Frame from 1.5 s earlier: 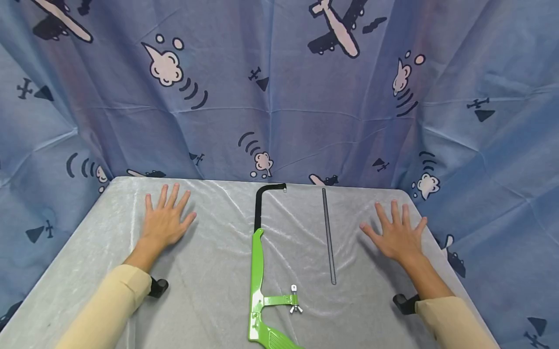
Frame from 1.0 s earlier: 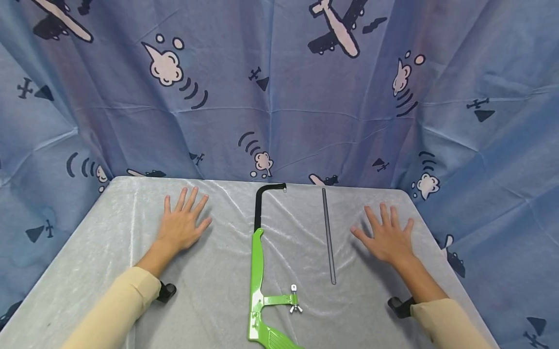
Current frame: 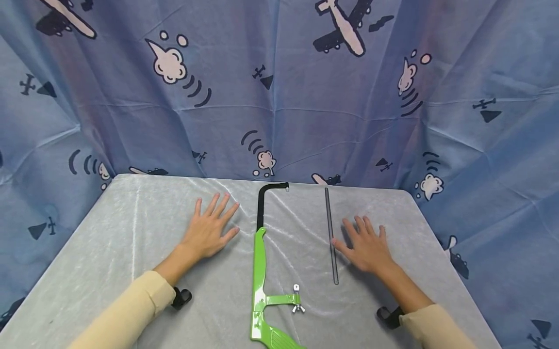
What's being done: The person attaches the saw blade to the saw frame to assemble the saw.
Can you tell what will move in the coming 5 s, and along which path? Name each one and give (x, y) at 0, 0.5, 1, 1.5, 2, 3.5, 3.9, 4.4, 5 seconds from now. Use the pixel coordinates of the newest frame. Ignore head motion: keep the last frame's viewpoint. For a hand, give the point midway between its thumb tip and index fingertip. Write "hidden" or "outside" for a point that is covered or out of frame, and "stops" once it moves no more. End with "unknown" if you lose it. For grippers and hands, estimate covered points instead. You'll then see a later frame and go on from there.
left hand: (248, 216) (252, 217) (255, 220) (267, 228) (277, 240) (288, 262) (293, 268) (296, 278) (298, 293)
right hand: (348, 229) (342, 234) (340, 238) (340, 237) (340, 237) (339, 232) (339, 232) (337, 232) (333, 230)

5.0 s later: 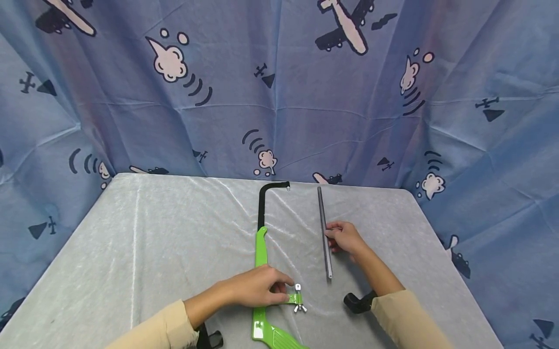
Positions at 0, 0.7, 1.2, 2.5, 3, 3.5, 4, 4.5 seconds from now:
thin metal saw blade: (324, 232) (314, 231) (305, 232) (296, 234) stops
left hand: (300, 292) (296, 299) stops
right hand: (335, 229) (325, 229) (316, 231) (307, 234) (304, 236) stops

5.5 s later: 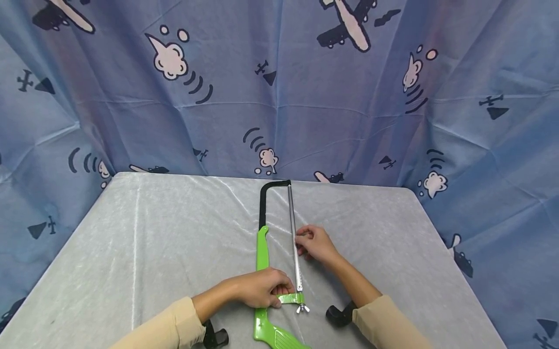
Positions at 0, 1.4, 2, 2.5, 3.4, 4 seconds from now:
right hand: (306, 236) (313, 278) (315, 298) (318, 305) (316, 314) (316, 314)

